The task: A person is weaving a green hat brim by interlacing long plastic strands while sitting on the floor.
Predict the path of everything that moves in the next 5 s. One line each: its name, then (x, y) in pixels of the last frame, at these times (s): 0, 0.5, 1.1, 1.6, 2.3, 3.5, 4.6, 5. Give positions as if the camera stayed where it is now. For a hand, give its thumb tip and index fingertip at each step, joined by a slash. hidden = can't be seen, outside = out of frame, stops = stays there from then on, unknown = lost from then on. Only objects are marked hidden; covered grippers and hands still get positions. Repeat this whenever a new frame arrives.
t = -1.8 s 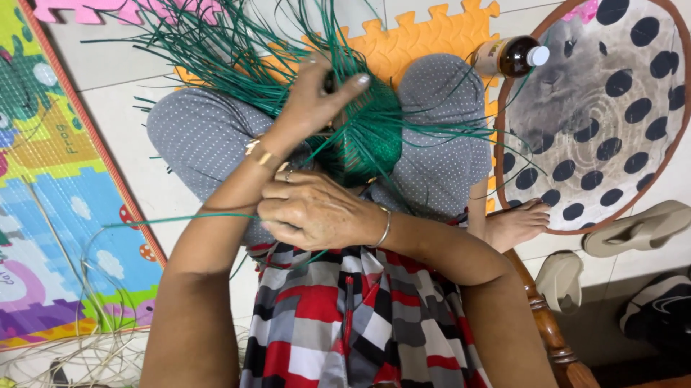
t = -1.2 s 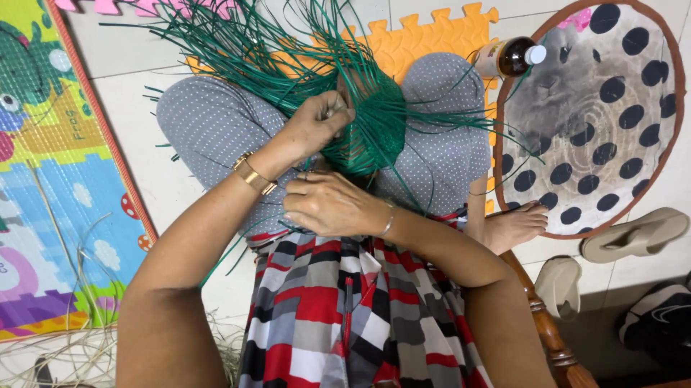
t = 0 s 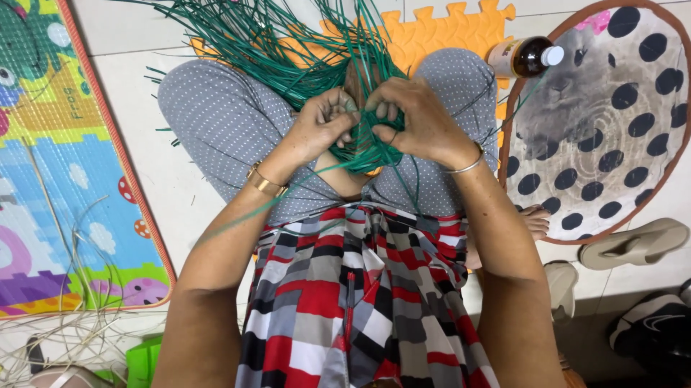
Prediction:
left hand: (354, 118)/(351, 116) (361, 121)/(357, 114) (361, 110)/(350, 118) (357, 108)/(354, 113) (325, 88)/(307, 98) (357, 123)/(350, 122) (28, 215)/(82, 187) (351, 116)/(344, 111)
right hand: (380, 134)/(371, 114) (366, 98)/(358, 99) (388, 51)/outside (368, 109)/(365, 101) (376, 105)/(360, 91) (373, 117)/(372, 109) (369, 116)/(365, 116) (374, 114)/(367, 97)

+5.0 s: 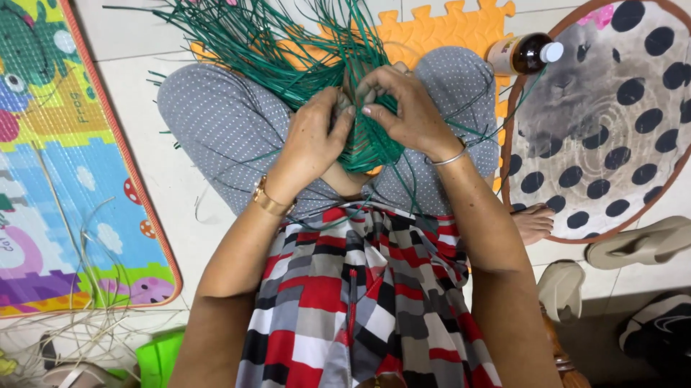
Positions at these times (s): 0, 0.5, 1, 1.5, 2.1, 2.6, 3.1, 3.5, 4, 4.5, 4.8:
green woven hat with loose strands: (367, 125) (369, 128) (360, 120) (368, 119) (368, 117) (384, 120) (378, 113) (378, 115) (385, 109) (385, 116) (380, 120)
left hand: (347, 113)/(340, 108) (352, 118)/(347, 116) (352, 107)/(348, 112) (355, 112)/(351, 112) (360, 112)/(355, 111) (363, 119)/(357, 119) (360, 112)/(352, 121) (364, 114)/(351, 124) (362, 115)/(347, 130) (352, 113)/(349, 119) (359, 111)/(352, 121)
right hand: (369, 112)/(363, 95) (363, 108)/(356, 96) (368, 126)/(369, 125) (371, 142)/(386, 136) (378, 135)/(383, 134) (402, 60)/(384, 69) (388, 147)/(394, 144) (393, 90)/(394, 85) (301, 155)/(301, 149) (283, 199)/(275, 196) (288, 191)/(285, 192)

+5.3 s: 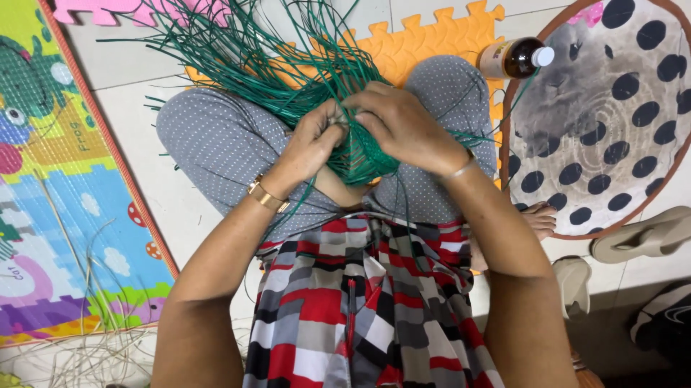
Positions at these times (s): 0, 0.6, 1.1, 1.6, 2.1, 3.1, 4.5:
green woven hat with loose strands: (358, 138) (357, 137) (356, 136) (350, 129) (360, 117) (374, 120) (372, 114)
left hand: (344, 130)/(344, 131) (342, 124)/(340, 127) (342, 127)/(342, 131) (347, 121)/(344, 127) (313, 139)/(309, 144) (201, 112)/(202, 110) (320, 114)/(318, 114)
right hand: (359, 120)/(348, 118) (354, 113)/(353, 110) (350, 108)/(348, 109) (363, 132)/(357, 134) (334, 164)/(328, 124) (337, 157)/(341, 137) (333, 158)/(327, 140)

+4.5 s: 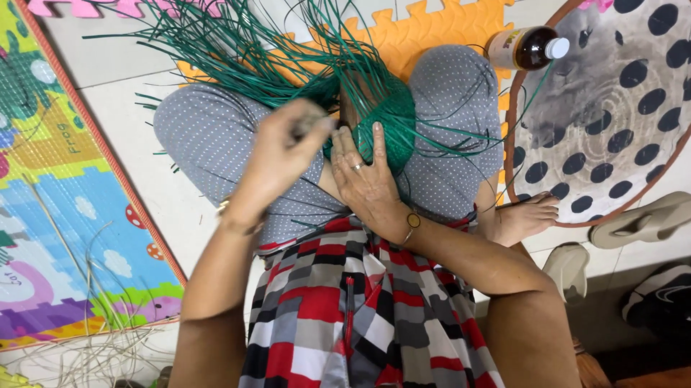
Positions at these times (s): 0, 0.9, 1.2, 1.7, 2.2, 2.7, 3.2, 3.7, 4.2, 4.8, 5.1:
green woven hat with loose strands: (378, 119) (376, 124) (373, 121) (375, 118) (375, 125) (377, 127) (375, 120) (372, 118) (355, 116) (353, 115) (358, 130)
brown bottle with white cap: (526, 48) (526, 48) (526, 48) (526, 48) (526, 48) (526, 48) (526, 48) (543, 43) (397, 110) (402, 109) (380, 78)
left hand: (324, 123)/(322, 122) (351, 123)/(346, 123) (348, 123)/(344, 124) (350, 120)/(345, 122) (350, 119)/(345, 121) (357, 125)/(347, 120) (352, 124)/(341, 124) (342, 115)/(335, 101) (336, 117)/(333, 88) (342, 115)/(341, 83) (345, 118)/(345, 86)
right hand: (338, 165)/(331, 146) (385, 156)/(411, 88) (403, 154)/(412, 91) outside/(462, 23) (373, 125)/(368, 108) (355, 94)/(354, 86) (519, 70)/(597, 55) (527, 35)/outside (361, 138)/(397, 89) (369, 129)/(399, 81) (353, 105)/(382, 58)

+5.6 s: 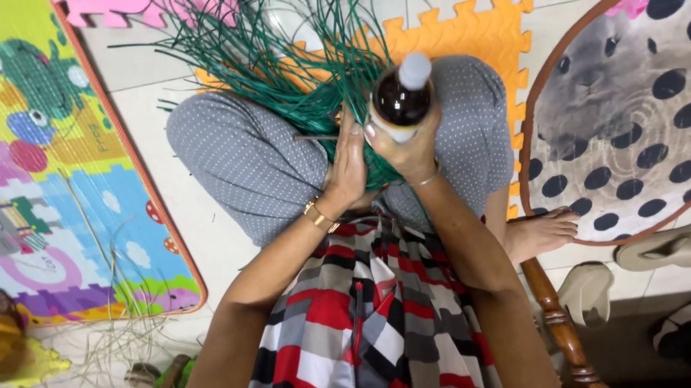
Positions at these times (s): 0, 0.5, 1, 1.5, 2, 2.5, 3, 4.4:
green woven hat with loose strands: (367, 135) (368, 128) (378, 136) (377, 123) (379, 132) (383, 134) (393, 125) (384, 132)
brown bottle with white cap: (401, 99) (416, 123) (412, 89) (431, 138) (437, 126) (446, 113) (447, 54) (436, 61)
left hand: (356, 128)/(355, 97) (354, 130)/(352, 100) (349, 120)/(345, 88) (358, 119)/(348, 88) (366, 129)/(353, 102) (364, 131)/(350, 105) (370, 134)/(358, 108) (366, 131)/(359, 104)
right hand: (362, 128)/(388, 92) (388, 151)/(418, 100) (398, 87)/(419, 53) (385, 150)/(422, 112) (392, 133)/(433, 105) (418, 109)/(449, 79) (423, 56)/(447, 39) (419, 59)/(439, 39)

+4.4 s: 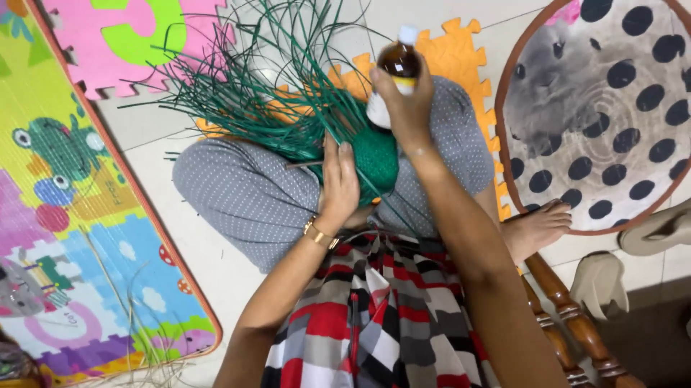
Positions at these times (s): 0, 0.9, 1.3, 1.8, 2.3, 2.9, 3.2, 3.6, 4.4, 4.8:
brown bottle with white cap: (394, 78) (400, 103) (388, 99) (397, 119) (409, 151) (373, 137) (394, 169) (403, 158) (432, 71) (509, 54)
right hand: (377, 78)/(392, 59) (380, 111)/(404, 91) (375, 109)/(392, 77) (373, 128)/(397, 99) (375, 164)/(411, 127) (344, 166)/(368, 123) (363, 196)/(385, 148) (365, 173)/(391, 134) (415, 77)/(436, 45) (486, 50)/(526, 33)

